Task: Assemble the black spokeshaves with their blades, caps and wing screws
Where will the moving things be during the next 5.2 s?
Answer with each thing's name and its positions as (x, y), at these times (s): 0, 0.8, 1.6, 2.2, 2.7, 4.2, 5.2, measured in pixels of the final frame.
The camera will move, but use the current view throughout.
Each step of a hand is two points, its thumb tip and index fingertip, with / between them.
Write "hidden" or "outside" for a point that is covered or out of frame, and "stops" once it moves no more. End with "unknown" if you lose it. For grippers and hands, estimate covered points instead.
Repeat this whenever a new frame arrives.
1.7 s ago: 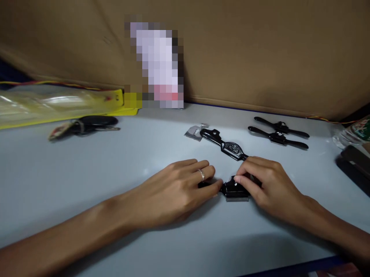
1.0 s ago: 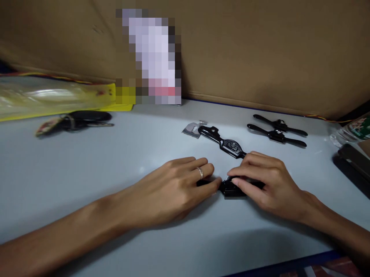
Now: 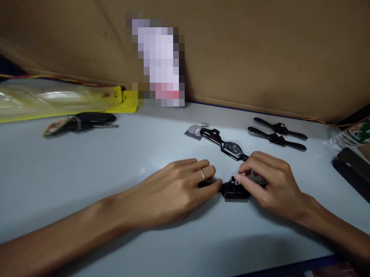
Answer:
left hand: (211, 187)/(219, 187) (211, 188)/(219, 187) (216, 194)/(227, 180) (217, 193)/(219, 189) stops
right hand: (236, 175)/(239, 183) (238, 182)/(240, 194) (250, 191)/(239, 188) (252, 200)/(234, 199) (257, 189)/(243, 189) (249, 189)/(236, 191) (246, 186)/(242, 192)

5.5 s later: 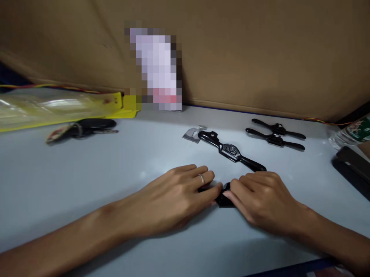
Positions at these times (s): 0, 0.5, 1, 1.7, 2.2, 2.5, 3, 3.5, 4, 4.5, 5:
black spokeshave: (225, 197) (226, 203) (237, 199) (234, 195) (234, 194) (247, 172) (266, 148) (266, 147) (271, 149) stops
black spokeshave: (230, 152) (230, 152) (230, 152) (230, 152) (230, 152) (230, 152) (230, 152) (232, 156) (225, 172) (218, 180) (216, 190)
flat steel blade: (191, 135) (191, 135) (191, 135) (191, 135) (191, 135) (191, 135) (191, 135) (191, 135) (191, 135) (196, 137) (190, 156)
silver wing screw: (228, 189) (230, 190) (232, 192) (235, 189) (233, 188) (248, 172) (267, 144) hidden hidden hidden hidden
left hand: (213, 195)/(214, 196) (209, 195)/(214, 207) (214, 198)/(211, 202) (217, 196)/(213, 199) (216, 194)/(216, 195) (207, 175)/(222, 163) (200, 156)/(213, 139) (205, 167)/(221, 158) (203, 183)/(207, 192) (191, 141)/(198, 130) (196, 155)/(191, 153)
right hand: (230, 187)/(237, 197) (232, 195)/(227, 196) (248, 197)/(248, 191) (260, 194)/(252, 199) (266, 194)/(253, 201) (271, 175)/(264, 181) (275, 155)/(279, 160) (273, 149)/(272, 151) (254, 170)/(249, 167) (261, 186)/(242, 187) (258, 189)/(242, 195)

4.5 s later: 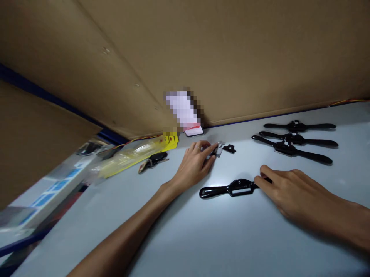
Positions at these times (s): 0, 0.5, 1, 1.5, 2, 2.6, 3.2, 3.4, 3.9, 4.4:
black spokeshave: (240, 187) (238, 195) (238, 199) stops
flat steel blade: (217, 152) (213, 169) (235, 190) (238, 195) (236, 196) (231, 200) stops
small black cap: (230, 148) (230, 148) (230, 148) (230, 148) (230, 148) (231, 148) (237, 183) (239, 194) stops
left hand: (214, 156)/(218, 145) (217, 167)/(214, 166) (233, 187)/(238, 185) (234, 189)/(239, 191) (234, 191)/(240, 191) (211, 155)/(217, 157) (216, 162)/(222, 164) (215, 163)/(222, 165) stops
right hand: (284, 189)/(265, 192) (281, 193)/(265, 200) (277, 193)/(264, 196) (274, 195)/(265, 198) (274, 197)/(267, 201) (230, 144)/(236, 142) (240, 179)/(245, 185) (240, 187)/(242, 195) (240, 156)/(237, 157) (243, 148)/(239, 152)

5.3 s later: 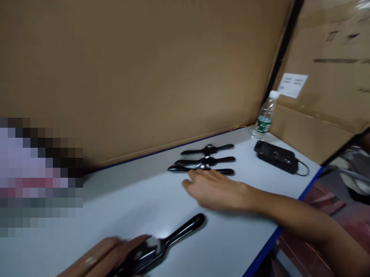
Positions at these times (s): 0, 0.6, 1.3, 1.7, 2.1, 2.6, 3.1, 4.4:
black spokeshave: hidden hidden (154, 252) (152, 255) (154, 253) (156, 251) (157, 252) (161, 249)
small black cap: hidden hidden (155, 247) (151, 253) (153, 251) (156, 248) (157, 247) (161, 244)
silver wing screw: hidden (197, 187) (157, 235) (138, 250) (124, 262) (127, 259) (133, 259) (130, 262)
right hand: (202, 185)/(193, 190) (211, 187)/(204, 196) (167, 226)/(159, 238) (154, 239)/(143, 253) (142, 247)/(137, 264) (142, 244)/(140, 256) (147, 241)/(156, 251) (150, 238)/(163, 252)

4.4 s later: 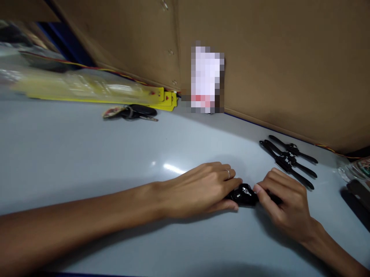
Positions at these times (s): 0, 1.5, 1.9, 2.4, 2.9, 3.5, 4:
left hand: (237, 208)/(240, 187) (237, 208)/(240, 188) (237, 206)/(243, 183) (241, 206)/(241, 185) (242, 206)/(242, 185) (239, 203)/(226, 198) (239, 203)/(234, 189)
right hand: (256, 185)/(257, 202) (265, 187)/(249, 182) (260, 192)/(247, 192) (261, 197)/(245, 188) (252, 194)/(245, 202) (251, 196)/(246, 206) (259, 189)/(247, 191)

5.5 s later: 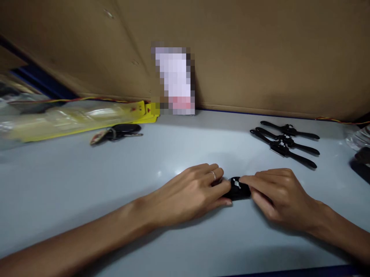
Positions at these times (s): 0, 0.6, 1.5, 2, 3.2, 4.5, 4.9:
black spokeshave: (238, 189) (238, 190) (240, 190) (240, 191) (275, 155) stops
black spokeshave: (288, 130) (288, 130) (288, 130) (288, 130) (285, 132) (288, 125) (240, 175)
silver wing screw: (236, 183) (236, 184) (236, 184) (236, 185) (272, 151) (272, 151) hidden
left hand: (231, 199)/(219, 195) (232, 198)/(220, 195) (233, 197)/(220, 196) (233, 198)/(220, 198) (227, 182)/(230, 165) (214, 164)/(222, 143) (226, 176)/(218, 187)
right hand: (253, 186)/(242, 191) (252, 185)/(235, 176) (253, 185)/(240, 186) (250, 184)/(242, 188) (305, 135)/(299, 130) (293, 136)/(295, 144) (276, 160)/(272, 171)

